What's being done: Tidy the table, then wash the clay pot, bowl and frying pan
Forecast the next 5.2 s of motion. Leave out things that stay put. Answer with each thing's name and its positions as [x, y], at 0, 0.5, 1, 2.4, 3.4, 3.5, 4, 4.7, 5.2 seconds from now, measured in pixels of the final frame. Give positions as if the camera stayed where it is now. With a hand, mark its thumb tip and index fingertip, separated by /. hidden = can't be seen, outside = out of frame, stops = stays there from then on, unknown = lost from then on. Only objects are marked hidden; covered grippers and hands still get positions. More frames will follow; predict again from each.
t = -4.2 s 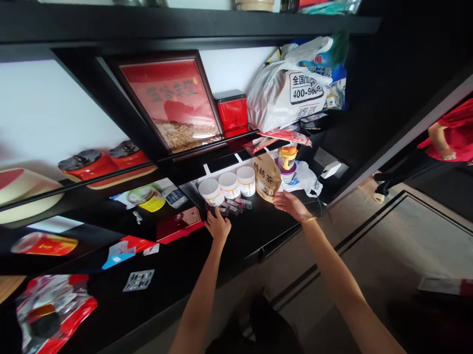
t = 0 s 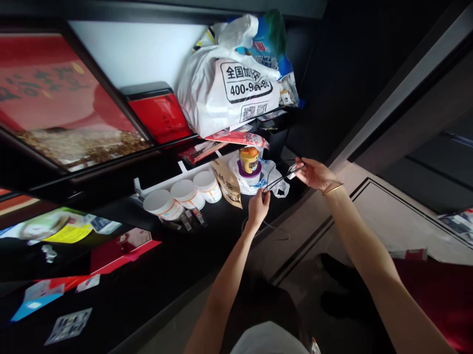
black charging cable: [275, 183] [264, 182] stops
flat red and white packet: [238, 139] [238, 139] [238, 139] [241, 146] [214, 144] [213, 144] [208, 146] stops
left hand: [269, 194]/[268, 194] [277, 194]/[286, 192] [244, 223]/[258, 213] [248, 150]/[255, 145] [205, 159]/[198, 143] [202, 159]/[194, 142] [204, 167]/[201, 149] [209, 164]/[208, 144] [202, 171]/[204, 153]
right hand: [300, 159]/[297, 161] [272, 196]/[271, 203] [268, 210]/[271, 206] [281, 254]/[284, 244] [216, 152]/[213, 134] [212, 155]/[208, 136] [261, 142]/[275, 124] [256, 133]/[252, 127] [262, 127]/[259, 118]

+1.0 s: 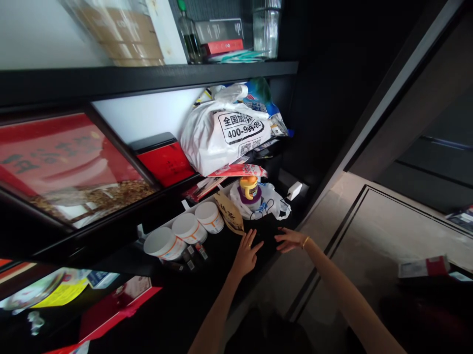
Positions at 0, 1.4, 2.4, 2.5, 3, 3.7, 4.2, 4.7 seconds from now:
flat red and white packet: [239, 171] [241, 176] [214, 176] [213, 177] [208, 178] stops
left hand: [250, 254]/[264, 242] [248, 182]/[254, 176] [208, 196]/[201, 182] [206, 197]/[197, 182] [208, 204]/[204, 188] [212, 201]/[210, 183] [206, 209]/[207, 192] [199, 232]/[203, 216]
right hand: [274, 237]/[276, 230] [295, 289]/[297, 276] [218, 186]/[214, 171] [214, 190]/[210, 173] [259, 172]/[270, 155] [254, 165]/[249, 159] [258, 158]/[255, 150] outside

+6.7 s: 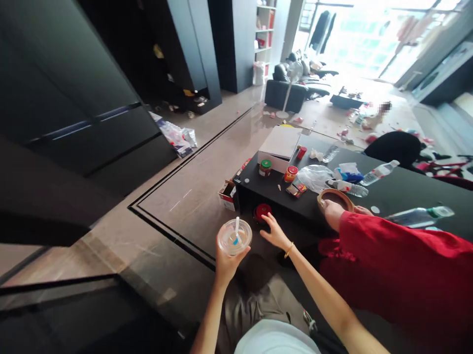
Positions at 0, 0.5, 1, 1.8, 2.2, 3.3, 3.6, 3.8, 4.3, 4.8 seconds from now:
clear plastic cup with lid and white straw: [234, 239] [240, 191] [260, 173] [259, 174] [260, 175] [265, 174] [262, 174] [261, 175] [268, 177] [267, 175]
red and teal cigarette pack: [300, 187] [300, 187] [300, 187] [300, 187] [300, 187] [300, 187] [301, 188] [299, 189] [285, 188] [277, 188]
left hand: [248, 247]/[227, 226] [248, 196]/[235, 183] [266, 178]/[256, 167] [263, 180]/[257, 167] [263, 182]/[257, 168] [267, 183]/[261, 168] [264, 183]/[258, 168] [264, 183]/[258, 168] [271, 185]/[265, 173] [275, 183]/[275, 190]
right hand: [262, 232]/[261, 215] [274, 192]/[276, 186] [273, 168]/[273, 158] [295, 195]/[302, 199] [297, 196]/[300, 197] [291, 194]/[295, 195] [307, 191]/[306, 190] [298, 193]/[305, 188] [289, 194]/[291, 186] [280, 192]/[284, 186]

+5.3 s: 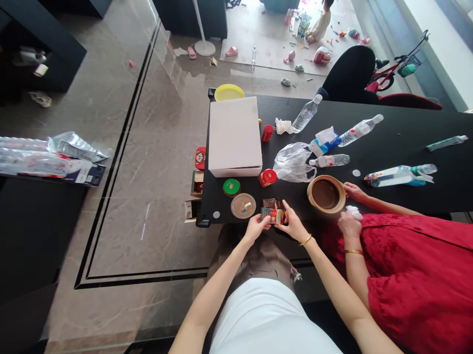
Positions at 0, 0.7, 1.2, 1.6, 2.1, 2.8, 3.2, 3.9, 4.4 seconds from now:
dark brown cigarette pack: [270, 204] [274, 198] [285, 192] [282, 182] [294, 212] [311, 247] [325, 205] hidden hidden
red and teal cigarette pack: [273, 216] [271, 202] [285, 200] [280, 188] [292, 216] [313, 256] [338, 209] hidden hidden
translucent white plastic bag: [294, 162] [294, 162] [294, 162] [291, 163] [294, 190] [286, 227] [300, 219] [280, 221] [273, 226]
left hand: [272, 215]/[270, 218] [270, 205]/[263, 205] [261, 225]/[255, 223] [249, 221]/[232, 211] [264, 239]/[265, 240] [288, 188]/[288, 190] [294, 210]/[289, 194] [307, 258]/[311, 226] [270, 240]/[258, 219]
right hand: [277, 224]/[282, 201] [273, 204]/[282, 196] [285, 197]/[295, 181] [279, 184]/[284, 182] [292, 220]/[294, 210] [314, 259]/[317, 229] [338, 210]/[315, 199] [317, 194]/[306, 199] [283, 210]/[277, 201]

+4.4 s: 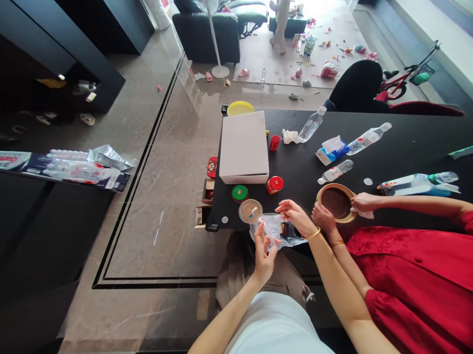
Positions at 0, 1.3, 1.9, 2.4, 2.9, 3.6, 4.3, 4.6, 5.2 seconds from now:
clear plastic cup with lid and white straw: [251, 211] [256, 206] [296, 201] [261, 212] [261, 215] [258, 213] [262, 211] [262, 211] [260, 217]
translucent white plastic bag: [278, 231] [241, 242] [273, 204] [261, 211] [265, 220] [254, 214] [258, 207] [258, 209] [252, 213]
white bottle cap: [225, 219] [225, 219] [225, 219] [225, 219] [220, 217] [250, 226] hidden hidden hidden
small clear water bottle with red label: [336, 172] [336, 172] [336, 172] [336, 172] [336, 172] [336, 172] [340, 169] [323, 163] [246, 206]
left hand: [275, 244]/[263, 223] [246, 256]/[237, 237] [272, 225]/[265, 201] [250, 229]/[239, 211] [260, 239]/[250, 221] [237, 237]/[230, 219] [237, 218]/[228, 207] [235, 218]/[226, 208] [235, 219]/[230, 207]
right hand: [288, 215]/[282, 207] [254, 217]/[258, 191] [291, 214]/[306, 182] [256, 225]/[262, 202] [308, 223]/[306, 214] [246, 237]/[239, 226] [320, 178]/[315, 178] [323, 165]/[322, 159] [256, 200]/[254, 195]

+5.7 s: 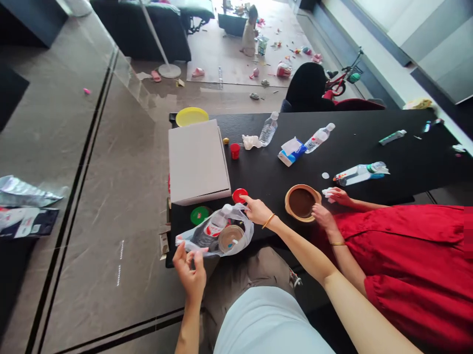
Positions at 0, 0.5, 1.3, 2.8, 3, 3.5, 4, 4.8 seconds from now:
clear plastic cup with lid and white straw: [231, 239] [246, 217] [249, 218] [248, 221] [249, 222] [247, 221] [241, 227] [228, 232]
translucent white plastic bag: [218, 234] [234, 220] [240, 216] [238, 218] [237, 218] [234, 220] [232, 225] [221, 232]
small clear water bottle with red label: [213, 226] [226, 218] [231, 202] [225, 201] [225, 201] [225, 204] [219, 211] [204, 221]
crumpled white tissue: [251, 142] [251, 142] [251, 142] [251, 141] [250, 150] [217, 238] hidden hidden
left hand: [201, 251]/[187, 242] [220, 243]/[206, 236] [228, 227]/[212, 217] [230, 231]/[217, 225] [227, 233]/[212, 228] [211, 245]/[200, 236] [216, 254]/[207, 240] [206, 251]/[191, 244]
right hand: [247, 212]/[239, 198] [263, 203]/[257, 193] [318, 176]/[319, 171] [241, 148]/[240, 145] [249, 154]/[246, 153] [227, 238]/[221, 235] unknown

